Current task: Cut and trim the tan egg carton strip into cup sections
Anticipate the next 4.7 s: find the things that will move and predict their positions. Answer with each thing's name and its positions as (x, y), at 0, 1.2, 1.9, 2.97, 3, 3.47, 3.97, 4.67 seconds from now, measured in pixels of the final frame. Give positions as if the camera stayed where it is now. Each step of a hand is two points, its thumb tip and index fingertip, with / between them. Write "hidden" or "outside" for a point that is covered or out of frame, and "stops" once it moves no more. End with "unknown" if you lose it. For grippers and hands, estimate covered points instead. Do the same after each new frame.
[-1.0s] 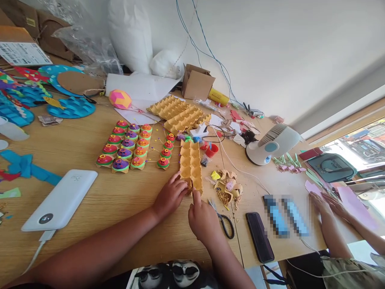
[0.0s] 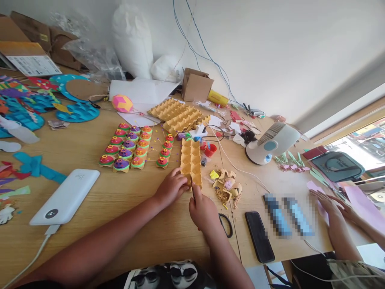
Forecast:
right hand: (193, 198)/(194, 184) (193, 203)/(194, 189) (193, 205)/(193, 192) (194, 202)/(194, 189) (194, 202)/(194, 189) (194, 204)/(193, 191) (195, 206)/(194, 192) (194, 202)/(194, 189)

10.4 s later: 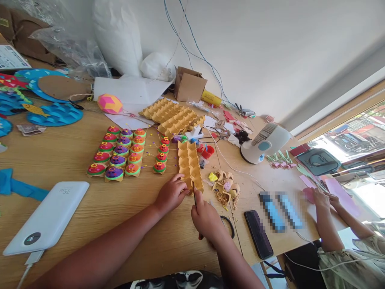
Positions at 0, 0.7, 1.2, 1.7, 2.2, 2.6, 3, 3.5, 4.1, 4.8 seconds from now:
utility knife: (196, 200) (197, 204) (196, 200) (197, 201) (197, 202) (198, 207) (198, 209) (195, 203) (196, 206) (201, 199)
right hand: (196, 206)/(195, 192) (198, 211)/(195, 196) (197, 207)/(195, 192) (197, 207)/(195, 192) (197, 210)/(196, 194) (197, 213)/(196, 198) (197, 217)/(196, 202) (195, 211)/(196, 195) (196, 214)/(196, 197) (201, 207)/(199, 188)

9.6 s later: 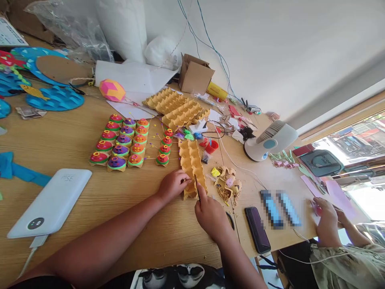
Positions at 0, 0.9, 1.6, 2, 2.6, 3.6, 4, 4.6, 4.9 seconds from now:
right hand: (200, 201)/(198, 185) (199, 200)/(198, 184) (200, 203)/(199, 185) (199, 201)/(198, 184) (205, 209)/(202, 192) (203, 205)/(201, 187) (201, 202)/(199, 185) stops

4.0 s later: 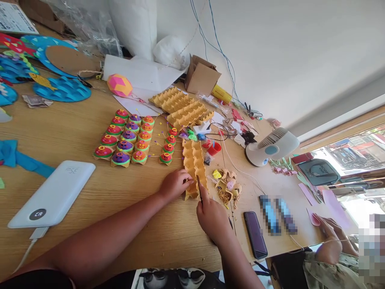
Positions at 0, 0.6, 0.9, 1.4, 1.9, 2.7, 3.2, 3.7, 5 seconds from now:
right hand: (202, 203)/(201, 186) (201, 204)/(201, 187) (201, 203)/(201, 187) (203, 212)/(202, 194) (205, 205)/(204, 188) (202, 207)/(201, 190) (201, 203)/(201, 187) stops

